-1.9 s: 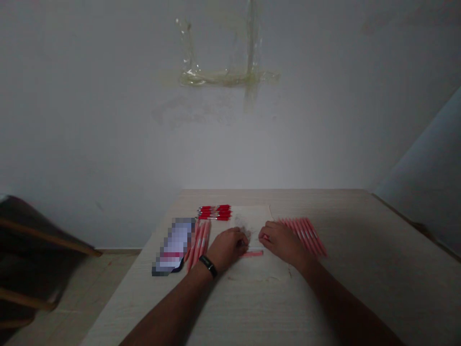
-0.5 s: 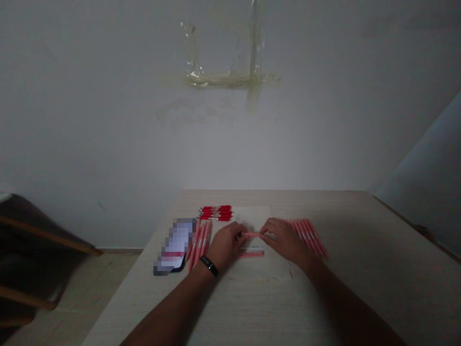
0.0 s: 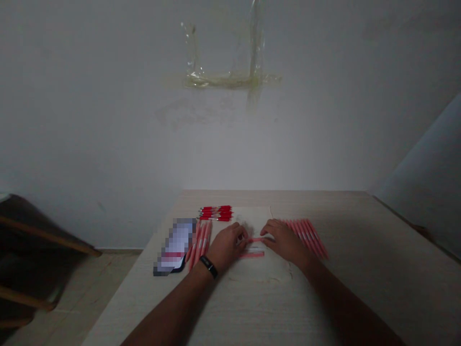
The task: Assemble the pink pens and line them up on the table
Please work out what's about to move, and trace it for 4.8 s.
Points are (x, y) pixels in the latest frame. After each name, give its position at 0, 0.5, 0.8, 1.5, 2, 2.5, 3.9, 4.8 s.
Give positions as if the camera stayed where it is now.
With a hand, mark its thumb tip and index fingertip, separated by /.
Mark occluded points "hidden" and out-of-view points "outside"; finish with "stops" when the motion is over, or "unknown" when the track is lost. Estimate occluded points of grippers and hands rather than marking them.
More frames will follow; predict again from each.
left hand: (247, 241)/(247, 241) (251, 257)/(252, 253) (253, 258)/(255, 253) (251, 255)/(253, 253) (251, 257)/(254, 257) (248, 256)/(252, 253) (253, 256)/(253, 254) (252, 254)/(253, 253)
right hand: (263, 240)/(262, 237) (265, 238)/(264, 237) (266, 237)/(265, 237) (264, 254)/(265, 253) (266, 258)/(264, 257) (271, 253)/(268, 250) (268, 255)/(267, 252) (267, 256)/(265, 255)

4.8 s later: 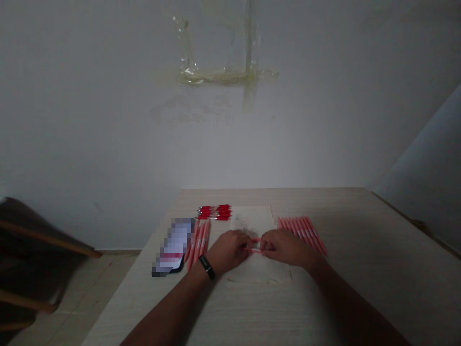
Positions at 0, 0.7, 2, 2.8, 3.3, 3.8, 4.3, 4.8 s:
left hand: (250, 252)/(252, 251) (259, 261)/(255, 256) (240, 244)/(242, 246) (231, 224)/(229, 227) (231, 223)/(229, 229) (237, 238)/(239, 239) (240, 241)/(240, 242) (251, 243)/(251, 243)
right hand: (266, 253)/(264, 252) (271, 243)/(271, 243) (265, 243)/(263, 245) (278, 226)/(278, 229) (278, 226)/(278, 230) (271, 242)/(270, 241) (269, 240)/(269, 241) (265, 244)/(263, 244)

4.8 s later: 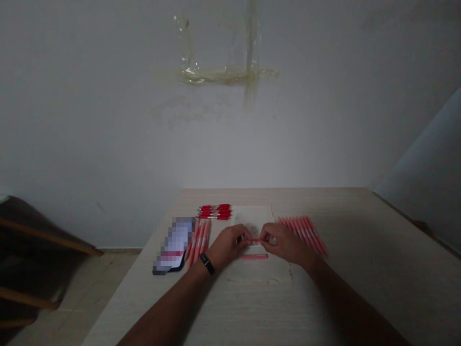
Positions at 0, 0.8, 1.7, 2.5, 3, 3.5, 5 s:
pink pen rear barrel: (254, 257) (254, 257) (254, 242) (252, 236) (257, 253) (253, 255) (253, 255)
white pen refill: hidden hidden hidden hidden hidden (253, 244) (250, 230)
left hand: (251, 242)/(251, 242) (253, 244)/(252, 246) (252, 247)/(256, 244) (255, 241)/(255, 239) (259, 254)/(263, 253) (242, 245)/(245, 245) (240, 236)/(242, 235)
right hand: (265, 243)/(263, 243) (256, 245)/(257, 246) (270, 230)/(271, 232) (268, 231)/(263, 231) (267, 232)/(266, 235) (264, 240)/(262, 240) (264, 239)/(263, 241)

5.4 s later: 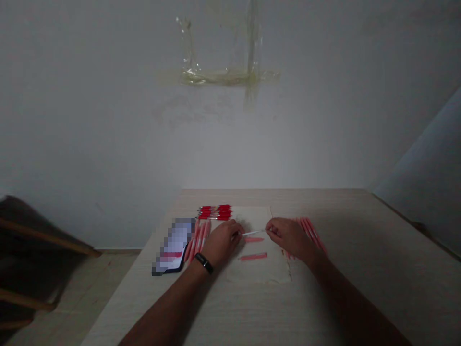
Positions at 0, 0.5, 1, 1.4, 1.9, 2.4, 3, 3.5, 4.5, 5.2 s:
pink pen front barrel: (254, 240) (254, 240) (254, 240) (260, 234) (267, 224) (264, 230) (260, 238) (268, 230) (272, 226) (265, 231)
pink pen rear barrel: (254, 257) (254, 257) (254, 257) (254, 257) (254, 257) (254, 257) (254, 257) (255, 255) (241, 230) (245, 235)
white pen refill: (253, 233) (253, 234) (251, 232) (247, 231) (248, 233) (249, 235) (247, 235) (259, 225) (259, 226) hidden
left hand: (239, 236)/(243, 237) (240, 236)/(244, 237) (240, 238)/(244, 238) (239, 237)/(242, 236) (235, 238)/(240, 239) (238, 237)/(242, 239) (251, 239)/(252, 223) (252, 260)/(250, 254) (242, 232)/(241, 231) (241, 235)/(247, 234)
right hand: (271, 231)/(269, 233) (270, 233)/(268, 235) (264, 235)/(262, 228) (266, 234)/(264, 234) (274, 224)/(273, 225) (269, 229)/(269, 230) (261, 241)/(258, 240) (269, 233)/(267, 232) (281, 229)/(275, 229) (272, 231)/(267, 232)

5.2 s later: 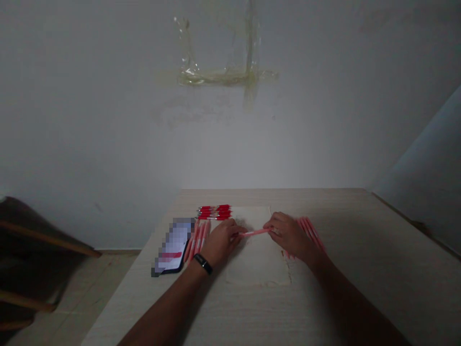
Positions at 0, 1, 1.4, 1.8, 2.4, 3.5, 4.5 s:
pink pen front barrel: (264, 231) (263, 230) (262, 232) (262, 233) (261, 231) (233, 228) (237, 227)
pink pen rear barrel: (244, 235) (243, 232) (244, 233) (243, 234) (245, 237) (253, 234) (258, 224)
left hand: (241, 235)/(246, 234) (242, 234)/(246, 233) (242, 234)/(247, 234) (242, 236)/(247, 235) (246, 240)/(247, 237) (252, 235)/(249, 234) (244, 226)/(244, 219)
right hand: (271, 231)/(266, 232) (266, 231)/(267, 233) (264, 231)/(267, 235) (264, 229)/(267, 239) (263, 229)/(265, 234) (262, 237)/(260, 236) (268, 225)/(267, 225)

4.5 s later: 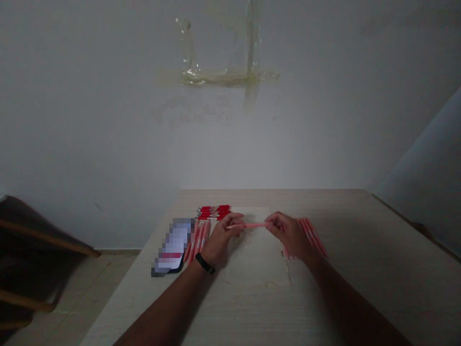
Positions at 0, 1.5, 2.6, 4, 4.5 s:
pink pen front barrel: (237, 227) (258, 236) (258, 229) (232, 217) (232, 218)
pink pen rear barrel: (258, 225) (275, 227) (277, 222) (253, 227) (254, 226)
left hand: (244, 226)/(244, 219) (250, 264)/(252, 236) (254, 247)/(253, 236) (236, 217)/(240, 220) (237, 217)/(240, 219)
right hand: (268, 225)/(267, 225) (260, 233)/(258, 237) (267, 226)/(269, 226) (264, 233)/(263, 235) (266, 231)/(263, 232)

